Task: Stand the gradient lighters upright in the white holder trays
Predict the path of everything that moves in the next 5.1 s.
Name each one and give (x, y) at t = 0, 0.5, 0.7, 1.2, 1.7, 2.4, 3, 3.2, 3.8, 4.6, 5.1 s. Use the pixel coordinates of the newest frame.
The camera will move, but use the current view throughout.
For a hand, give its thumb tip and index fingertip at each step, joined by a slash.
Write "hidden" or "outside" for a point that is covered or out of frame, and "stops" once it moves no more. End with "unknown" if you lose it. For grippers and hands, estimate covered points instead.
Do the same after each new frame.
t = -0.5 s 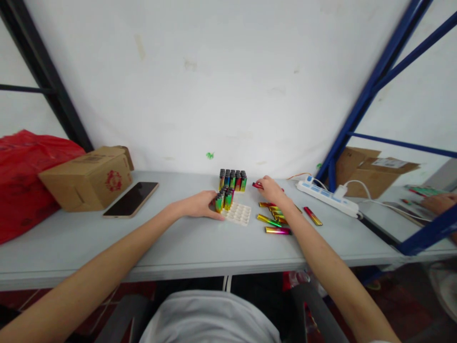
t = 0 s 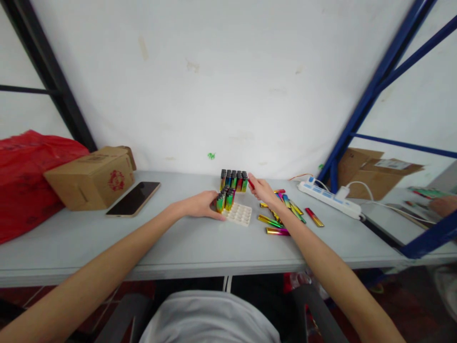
red-gold gradient lighter: (251, 185) (250, 187) (249, 187) (249, 187) (243, 191) (227, 207) stops
blue-gold gradient lighter: hidden hidden hidden hidden hidden hidden hidden hidden (275, 195) (260, 177) (250, 186)
right hand: (248, 175)/(251, 189) (248, 175)/(250, 191) (247, 175)/(250, 191) (245, 175)/(246, 193) (240, 181)/(240, 184) (229, 201)/(234, 201) (228, 201)/(235, 204) (228, 202)/(236, 203) (267, 186)/(270, 187) (253, 179)/(255, 184) (247, 178)/(253, 192)

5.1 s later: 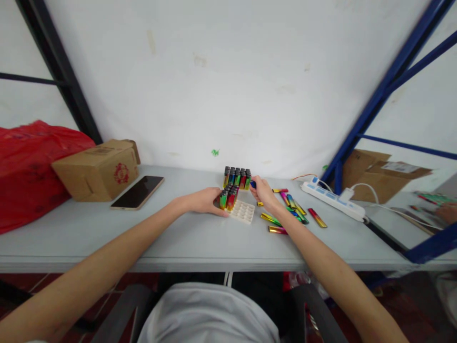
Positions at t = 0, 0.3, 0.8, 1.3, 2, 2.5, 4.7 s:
blue-gold gradient lighter: (253, 184) (253, 183) (253, 183) (241, 196) (231, 204) (226, 202) (226, 202)
right hand: (250, 176)/(256, 190) (250, 174)/(255, 190) (251, 173)/(253, 189) (239, 188)/(240, 189) (228, 204)/(237, 204) (256, 177)/(261, 187) (239, 184)/(249, 193)

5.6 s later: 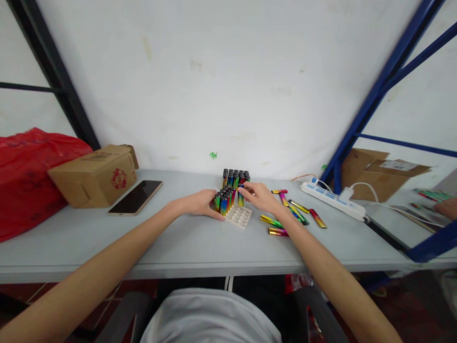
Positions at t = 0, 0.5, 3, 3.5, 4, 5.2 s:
green-gold gradient lighter: hidden hidden (254, 185) (257, 177) (238, 199) (237, 200)
right hand: (238, 190)/(244, 197) (237, 197)/(241, 200) (245, 181)/(253, 193) (250, 176)/(252, 185) (238, 195)/(246, 203) (265, 207)/(266, 203)

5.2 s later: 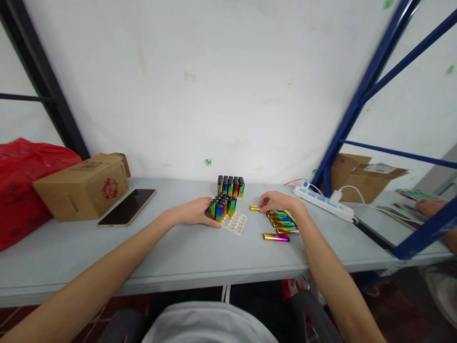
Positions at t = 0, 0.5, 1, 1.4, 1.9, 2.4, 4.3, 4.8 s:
red-gold gradient lighter: (257, 208) (254, 187) (250, 189) (250, 192) (248, 193) (242, 201) (230, 209) (230, 209)
magenta-gold gradient lighter: (276, 237) (276, 237) (276, 237) (276, 237) (276, 237) (276, 237) (266, 215) (264, 214)
right hand: (260, 213)/(261, 209) (252, 181)/(251, 188) (241, 186)/(247, 197) (241, 189)/(247, 200) (240, 191)/(246, 201) (237, 194)/(241, 200) (262, 215)/(265, 203) (291, 209)/(289, 204)

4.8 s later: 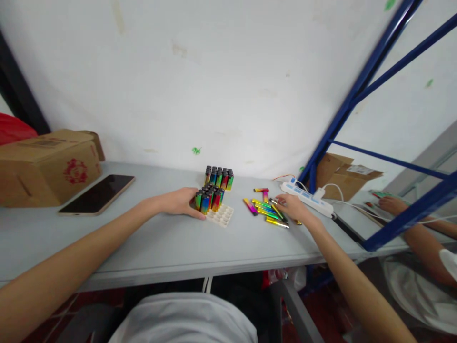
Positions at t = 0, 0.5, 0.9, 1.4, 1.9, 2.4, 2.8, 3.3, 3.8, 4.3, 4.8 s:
silver-gold gradient lighter: (277, 202) (268, 169) (240, 173) (236, 185) (234, 186) (231, 189) (214, 204) stops
red-gold gradient lighter: (261, 190) (261, 190) (261, 190) (261, 190) (261, 190) (261, 190) (261, 190) (261, 190) (261, 190) (259, 178) (243, 179)
right hand: (277, 203)/(275, 199) (264, 166)/(266, 168) (233, 170)/(240, 184) (224, 182)/(235, 194) (226, 185)/(235, 195) (225, 186)/(226, 187) (217, 200)/(221, 199) (214, 201)/(227, 208) (262, 186)/(259, 180) (256, 180)/(253, 176) (240, 178)/(239, 176)

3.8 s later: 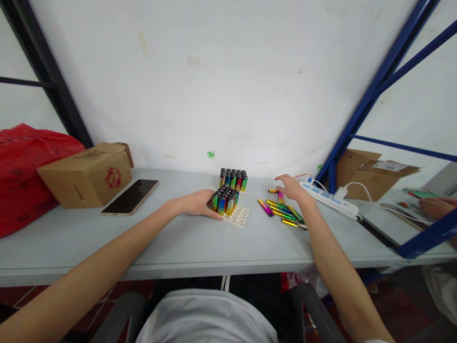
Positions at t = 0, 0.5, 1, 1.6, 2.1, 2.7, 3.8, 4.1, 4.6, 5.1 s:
red-gold gradient lighter: (275, 191) (273, 179) (257, 179) (256, 183) (255, 185) (254, 185) (228, 207) stops
right hand: (277, 186)/(274, 180) (270, 180)/(267, 176) (254, 178)/(253, 177) unknown

